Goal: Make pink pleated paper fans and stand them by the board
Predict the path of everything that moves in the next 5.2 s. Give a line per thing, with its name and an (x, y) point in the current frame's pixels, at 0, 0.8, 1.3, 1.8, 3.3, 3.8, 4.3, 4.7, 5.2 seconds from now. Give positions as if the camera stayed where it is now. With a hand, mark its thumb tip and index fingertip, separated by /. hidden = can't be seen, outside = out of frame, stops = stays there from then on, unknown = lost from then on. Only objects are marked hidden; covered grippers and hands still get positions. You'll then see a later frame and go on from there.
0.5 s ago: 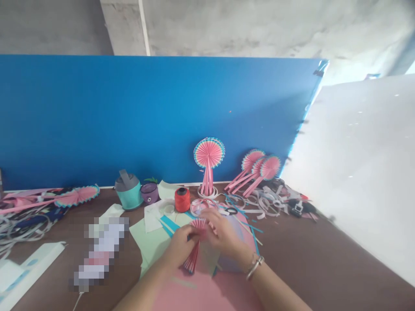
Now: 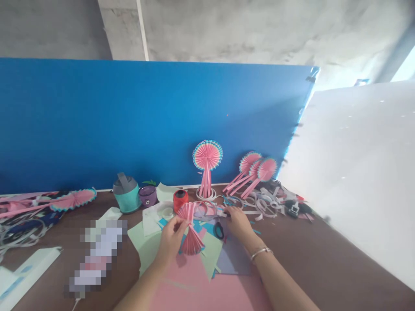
pink pleated paper fan with blue edge: (190, 227) (194, 237) (194, 240) (194, 241) (188, 242) stops
black-handled scissors: (217, 225) (230, 226) (230, 226) (231, 226) hidden (200, 238) (207, 236) (229, 243) (229, 255)
left hand: (187, 220)/(186, 227) (193, 226)/(191, 234) (196, 227)/(193, 237) (196, 227)/(193, 236) (195, 228)/(190, 238) (195, 228)/(188, 239) (190, 222)/(186, 230) (183, 215)/(184, 221) (191, 230)/(185, 234)
right hand: (231, 221)/(223, 212) (245, 230)/(236, 226) unknown

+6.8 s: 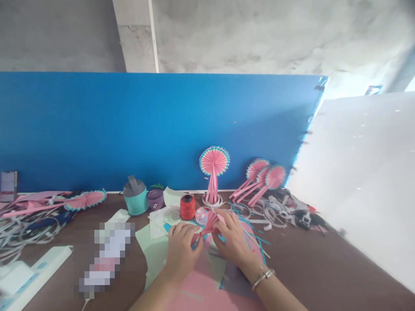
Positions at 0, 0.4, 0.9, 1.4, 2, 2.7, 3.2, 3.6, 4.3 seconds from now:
left hand: (199, 235)/(201, 230) (200, 237)/(206, 233) (204, 243)/(206, 228) (203, 234)/(201, 222) (207, 239)/(206, 228) (210, 243)/(209, 233) (209, 241)/(207, 234) (206, 237)/(206, 231) (208, 242)/(207, 233)
right hand: (217, 231)/(213, 231) (219, 228)/(216, 230) (221, 226)/(216, 226) (219, 225)/(216, 226) (216, 227)/(214, 227) (214, 229)/(214, 232) (212, 234)/(212, 232) (216, 231)/(212, 222) (215, 231)/(213, 233)

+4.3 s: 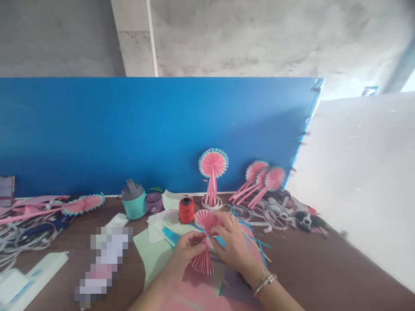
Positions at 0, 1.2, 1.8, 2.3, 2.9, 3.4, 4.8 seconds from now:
pink pleated paper fan with blue edge: (206, 239) (200, 232) (207, 234) (208, 234) (191, 231) (194, 235) (197, 243)
left hand: (207, 246)/(206, 237) (204, 240)/(200, 227) (206, 240)/(204, 237) (196, 230)/(203, 234) (192, 226)/(195, 229) (197, 229)/(198, 228) (202, 238)/(203, 236)
right hand: (214, 235)/(212, 236) (215, 232)/(212, 232) (206, 235)/(206, 241) (213, 230)/(210, 244) (211, 228)/(205, 233) (209, 240)/(205, 243) (210, 237)/(206, 238)

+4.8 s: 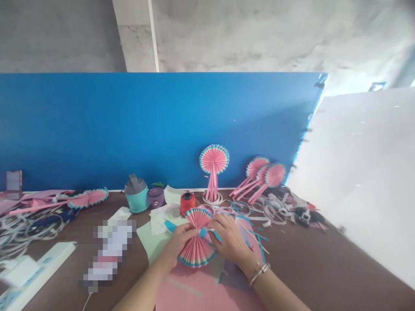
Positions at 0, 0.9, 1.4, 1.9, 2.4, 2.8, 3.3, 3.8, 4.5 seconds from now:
pink pleated paper fan with blue edge: (198, 235) (199, 232) (197, 228) (195, 227) (196, 228) (196, 228) (197, 228) (197, 229) (199, 231)
left hand: (203, 230)/(204, 229) (201, 227)/(203, 227) (198, 224)/(200, 223) (196, 223)/(197, 222) (197, 224)/(198, 225) (196, 223)/(198, 222) (197, 224)/(198, 225) (199, 225)/(200, 226) (201, 226)/(202, 227)

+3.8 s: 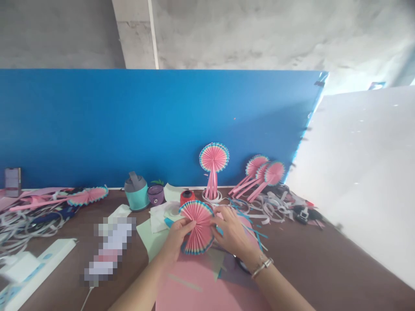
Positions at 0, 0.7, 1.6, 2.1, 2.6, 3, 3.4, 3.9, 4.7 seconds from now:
left hand: (199, 222)/(200, 223) (201, 223)/(202, 224) (205, 228)/(203, 230) (206, 228)/(204, 231) (202, 224)/(201, 226) (203, 225)/(203, 226) (200, 222)/(200, 223) (197, 221)/(199, 222) (200, 223)/(200, 221)
right hand: (213, 225)/(211, 224) (211, 228)/(208, 229) (207, 230)/(206, 235) (207, 230)/(206, 235) (211, 226)/(210, 228) (209, 228)/(209, 232) (212, 226)/(211, 227) (212, 224)/(211, 225) (212, 217)/(208, 218)

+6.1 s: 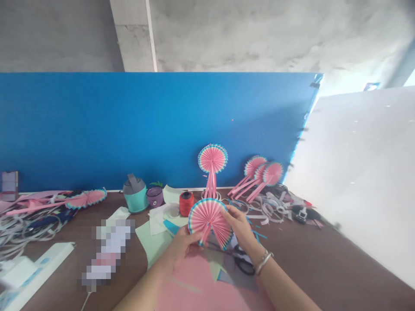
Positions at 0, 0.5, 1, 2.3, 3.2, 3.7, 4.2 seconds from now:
pink pleated paper fan with blue edge: (210, 223) (206, 236) (175, 209) (170, 207) (175, 211) (188, 221) (194, 235)
large pink paper sheet: (199, 284) (199, 284) (199, 284) (202, 278) (209, 265) (208, 270) (212, 280)
left hand: (205, 233)/(205, 228) (197, 223)/(199, 221) (165, 210)/(163, 212) (160, 210)/(158, 210) (165, 212)/(164, 211) (179, 215)/(179, 212) (185, 223)/(181, 215)
right hand: (221, 209)/(218, 209) (216, 216)/(211, 214) (217, 227)/(214, 228) (224, 226)/(221, 224) (228, 212)/(227, 216) (218, 231)/(215, 227) (252, 234)/(257, 238)

